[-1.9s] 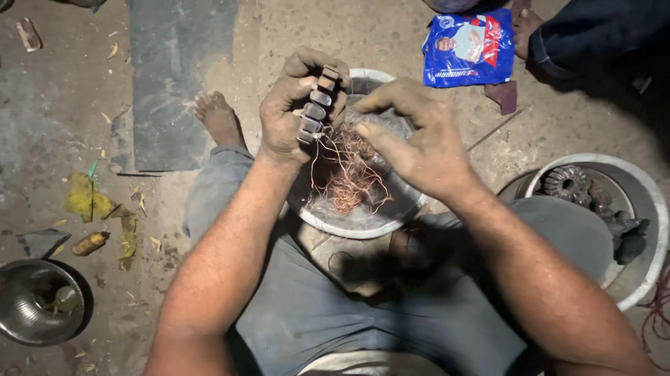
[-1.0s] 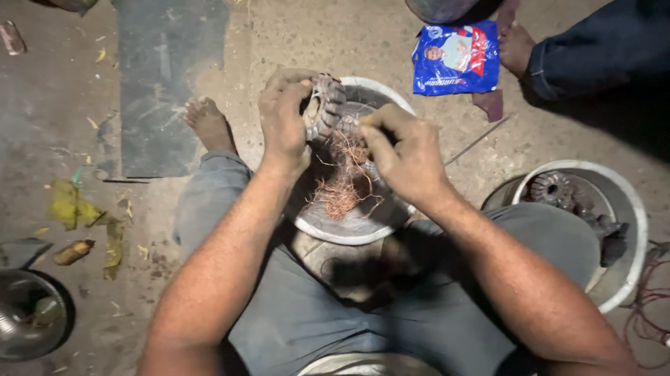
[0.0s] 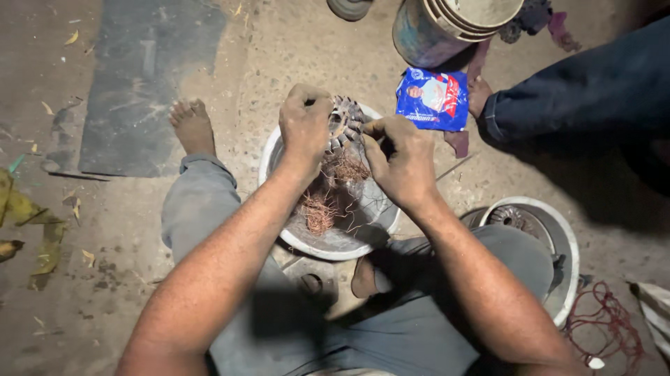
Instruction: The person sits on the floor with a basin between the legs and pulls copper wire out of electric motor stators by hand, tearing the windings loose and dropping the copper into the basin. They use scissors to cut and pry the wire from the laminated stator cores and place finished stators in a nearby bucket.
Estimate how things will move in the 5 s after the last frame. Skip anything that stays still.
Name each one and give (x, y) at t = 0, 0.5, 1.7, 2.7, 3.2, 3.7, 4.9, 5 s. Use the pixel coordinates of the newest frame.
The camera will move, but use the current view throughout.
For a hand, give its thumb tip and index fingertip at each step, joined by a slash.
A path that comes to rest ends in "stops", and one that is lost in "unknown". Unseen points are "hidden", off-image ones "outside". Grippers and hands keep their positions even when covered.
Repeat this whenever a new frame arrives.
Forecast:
toothed metal motor stator: (344, 123) (308, 106) (333, 128) (343, 131) (344, 139) (339, 131) (344, 137) (336, 128)
thin copper winding wire: (358, 148) (359, 154) (345, 176) (365, 166) (363, 157) (364, 147) (370, 158) (364, 158)
left hand: (327, 105)/(328, 99) (294, 88)/(301, 88) (325, 107)/(338, 97) (333, 112)/(336, 98) (334, 123)/(340, 103) (332, 116)/(334, 96) (334, 119)/(339, 101) (328, 110)/(330, 93)
right hand: (367, 138)/(368, 129) (418, 123)/(422, 129) (345, 179)/(353, 159) (382, 157)/(378, 152) (399, 137)/(399, 135) (403, 129)/(409, 134) (416, 129)/(410, 130) (401, 141)/(399, 138)

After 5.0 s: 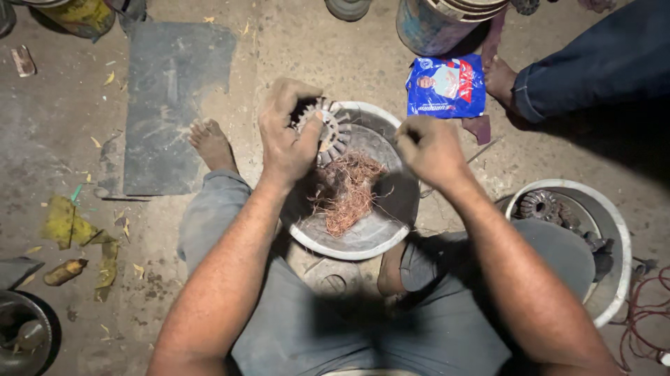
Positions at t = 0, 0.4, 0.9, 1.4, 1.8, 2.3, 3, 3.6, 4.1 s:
toothed metal motor stator: (328, 132) (343, 131) (339, 134) (340, 135) (350, 140) (338, 136) (349, 139) (344, 141) (334, 136)
left hand: (318, 116)/(317, 99) (329, 121)/(332, 99) (328, 124)/(331, 103) (329, 126)/(333, 105) (338, 127)/(341, 106) (327, 124)/(331, 103) (335, 128)/(338, 107) (333, 129)/(337, 109) (321, 118)/(326, 102)
right hand: (402, 135)/(400, 133) (372, 143)/(371, 132) (412, 128)/(408, 128) (410, 134)/(412, 128) (375, 141)/(372, 129) (394, 144)/(390, 142) (373, 148)/(369, 135) (400, 131)/(396, 129) (411, 138)/(407, 123)

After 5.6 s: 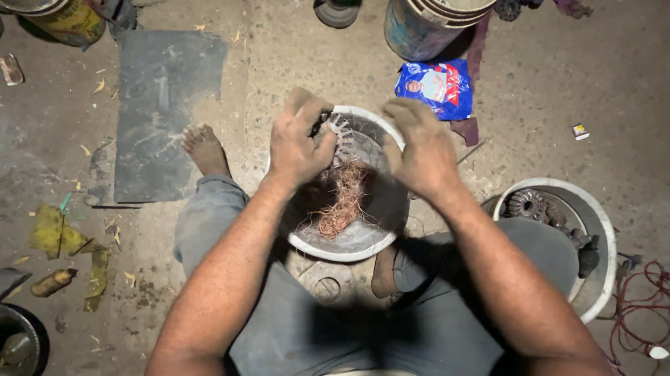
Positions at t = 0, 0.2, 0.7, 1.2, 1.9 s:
right hand: (391, 139)/(390, 114) (359, 155)/(356, 133) (380, 149)/(378, 142) (370, 150)/(369, 130) (393, 144)/(389, 142)

